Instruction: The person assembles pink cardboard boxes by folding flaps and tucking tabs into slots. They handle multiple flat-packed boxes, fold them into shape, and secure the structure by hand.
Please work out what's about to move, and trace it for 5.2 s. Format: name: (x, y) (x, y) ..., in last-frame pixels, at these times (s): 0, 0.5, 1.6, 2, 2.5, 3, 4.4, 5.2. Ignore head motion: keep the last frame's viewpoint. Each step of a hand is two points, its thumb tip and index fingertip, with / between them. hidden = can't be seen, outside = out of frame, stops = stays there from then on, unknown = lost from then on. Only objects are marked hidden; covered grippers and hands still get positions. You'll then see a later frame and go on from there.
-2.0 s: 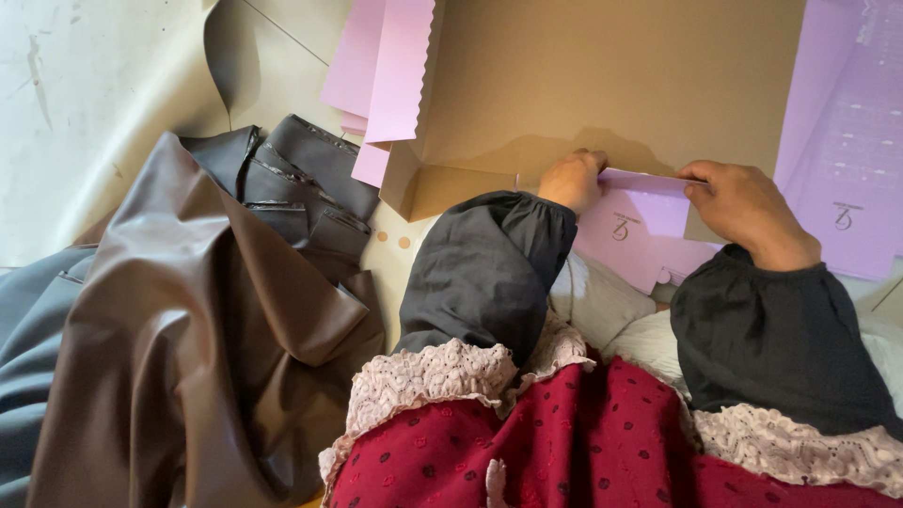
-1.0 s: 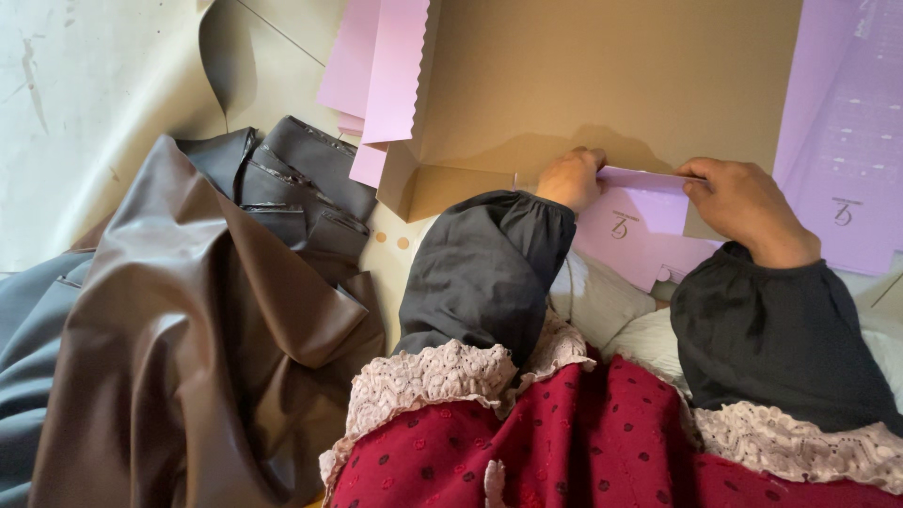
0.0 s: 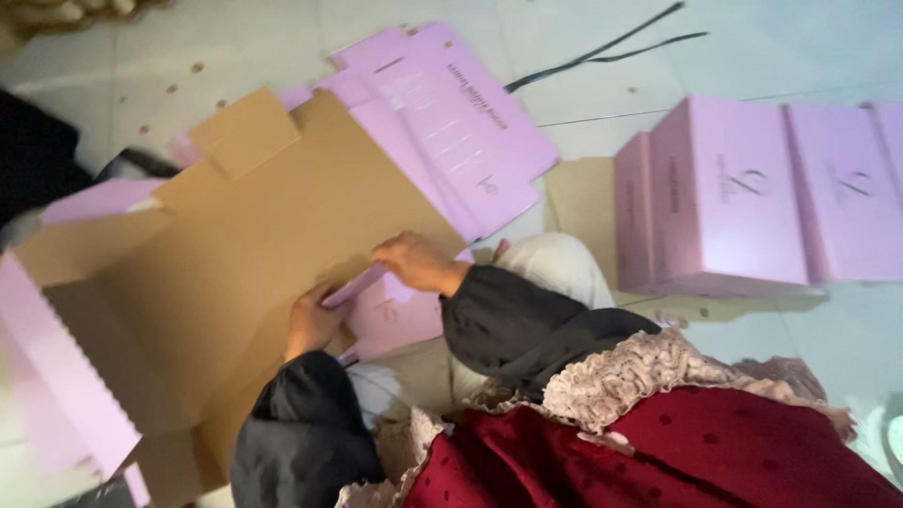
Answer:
pink cardboard box with brown interior: (240, 275) (240, 283) (277, 244) (276, 246) (278, 248) stops
left hand: (351, 301)/(341, 288) (348, 304)/(340, 290) (344, 275)/(315, 269) (341, 281)/(309, 263) (332, 287)/(308, 260) stops
right hand: (385, 264)/(377, 260) (386, 274)/(375, 272) (378, 249)/(355, 208) stops

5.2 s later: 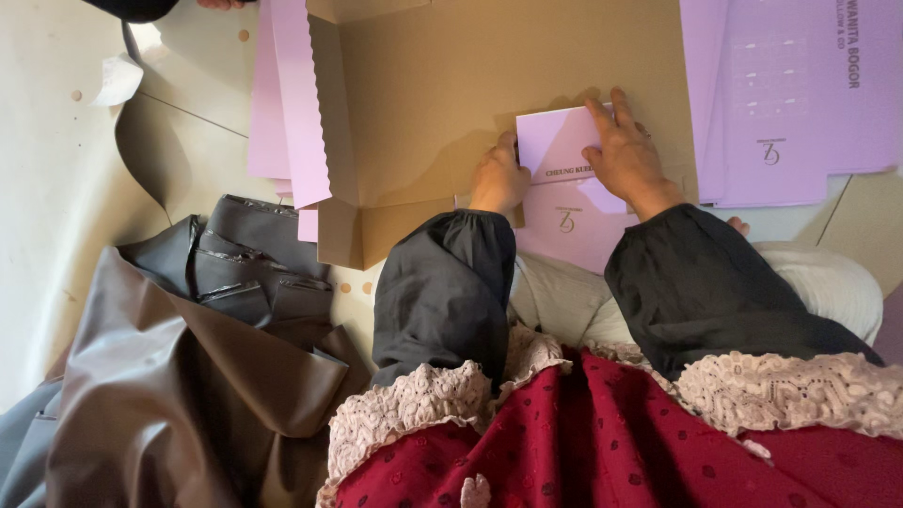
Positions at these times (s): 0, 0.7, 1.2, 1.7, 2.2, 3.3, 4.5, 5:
pink cardboard box with brown interior: (497, 99) (495, 98) (497, 91) (531, 62) (523, 67) (531, 84) (529, 72) (525, 73)
left hand: (525, 160)/(517, 125) (524, 160)/(516, 125) (522, 151)/(519, 117) (499, 189)/(514, 118) (501, 173)/(509, 114) (528, 130)/(502, 130) (519, 140)/(499, 122) (517, 137)/(491, 119)
right hand: (586, 155)/(593, 100) (586, 155)/(592, 101) (589, 142)/(596, 95) (630, 114)/(645, 70) (630, 114)/(628, 97) (631, 124)/(623, 130) (608, 124)/(608, 98) (604, 122)/(602, 96)

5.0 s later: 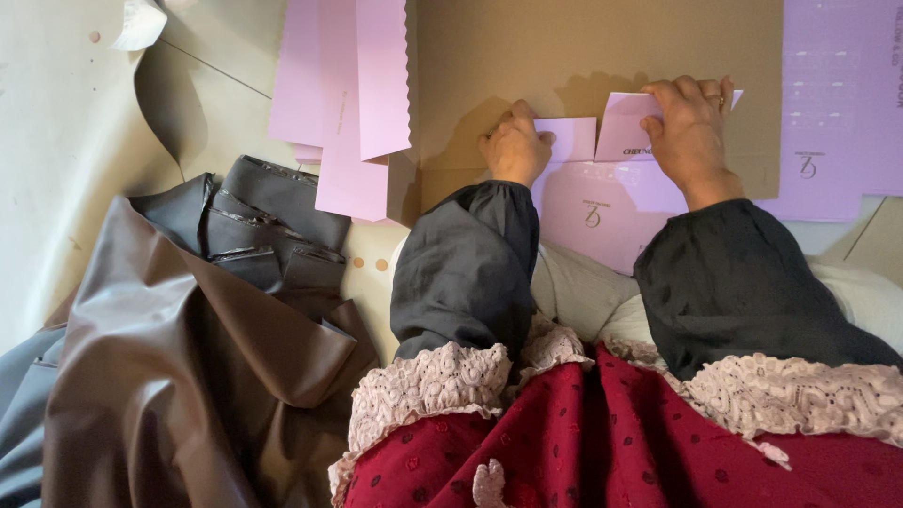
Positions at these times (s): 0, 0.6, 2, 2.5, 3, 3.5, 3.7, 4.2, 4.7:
pink cardboard box with brown interior: (571, 63) (575, 60) (572, 64) (574, 60) (561, 61) (524, 65) (523, 66) (524, 64) (525, 56)
left hand: (555, 129)/(531, 108) (558, 125)/(534, 105) (557, 127)/(531, 106) (555, 127)/(536, 105) (551, 119)/(538, 100) (559, 133)/(560, 53) (570, 126)/(547, 42) (564, 129)/(551, 46) (535, 118)/(544, 77)
right hand: (643, 123)/(646, 97) (644, 117)/(644, 92) (603, 158)/(607, 116) (603, 158)/(605, 115) (647, 126)/(649, 98) (668, 219)/(652, 134) (668, 206)/(652, 128) (690, 151)/(673, 141) (670, 148)/(667, 145)

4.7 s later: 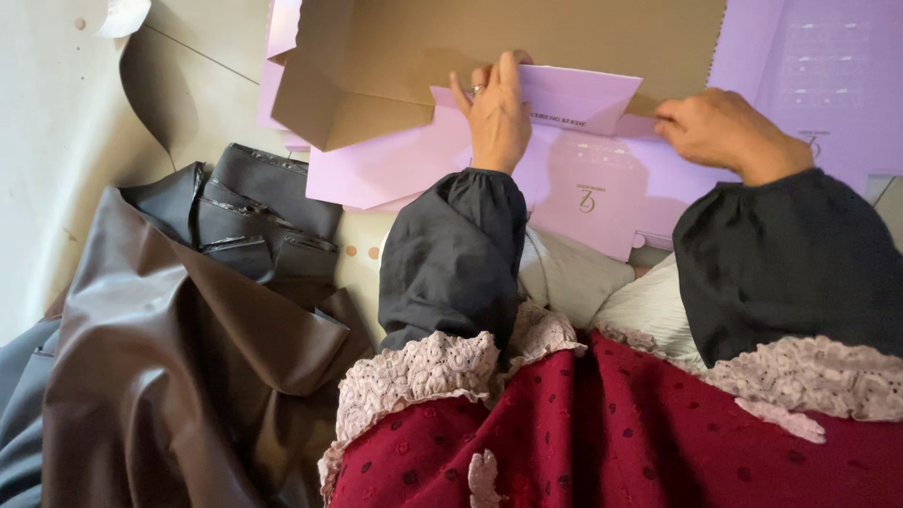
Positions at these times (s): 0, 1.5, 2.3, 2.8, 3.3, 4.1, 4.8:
pink cardboard box with brown interior: (508, 35) (524, 280) (626, 90) (669, 159) (635, 112) (566, 185) (613, 91)
left hand: (520, 100)/(527, 57) (416, 333)/(425, 283) (484, 132)/(416, 64) (460, 233)/(478, 152) (422, 194)/(428, 105) (338, 286)/(336, 205) (514, 107)/(472, 82)
right hand: (658, 127)/(657, 124) (778, 214)/outside (877, 116)/outside outside outside/(884, 63) (849, 225)/(837, 210) (777, 98)/(816, 58)

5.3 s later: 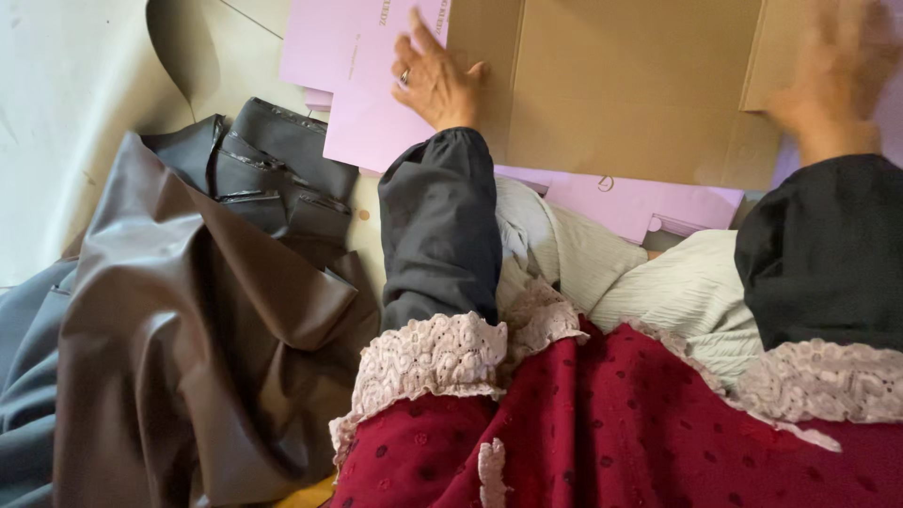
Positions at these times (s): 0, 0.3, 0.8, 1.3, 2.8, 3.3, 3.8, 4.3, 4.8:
pink cardboard box with brown interior: (635, 63) (637, 53) (641, 37) (638, 8) outside outside outside outside outside
left hand: (480, 68)/(412, 15) (551, 130)/(565, 80) (543, 156)/(569, 92) (562, 71)/(547, 68) (577, 20)/outside (525, 29)/outside (637, 104)/(610, 67) (625, 75)/(583, 48) (609, 56)/(566, 48)
right hand: (754, 103)/(815, 30) (644, 192)/(639, 98) (663, 168)/(654, 99) (702, 71)/(715, 75) (680, 22)/(711, 6) (753, 96)/(754, 78) (647, 103)/(646, 89) (646, 98)/(649, 78) (654, 74)/(653, 61)

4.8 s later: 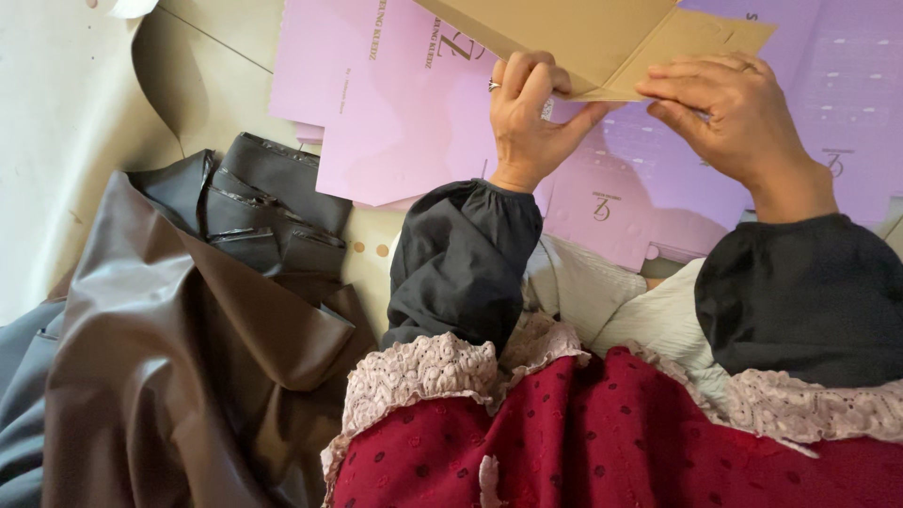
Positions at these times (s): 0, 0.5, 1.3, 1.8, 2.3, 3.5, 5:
pink cardboard box with brown interior: (593, 28) (592, 29) (587, 28) (636, 29) (682, 31) (678, 46) (676, 59)
left hand: (606, 99)/(562, 93) (620, 111)/(582, 94) (594, 72)/(554, 92) (621, 92)/(596, 82) (630, 142)/(624, 103) (566, 114)/(608, 102) (641, 121)/(628, 122)
right hand: (651, 112)/(649, 99) (644, 113)/(643, 97) (642, 118)/(636, 94) (647, 109)/(647, 112) (643, 124)/(660, 112) (662, 123)/(668, 98) (646, 141)/(661, 146)

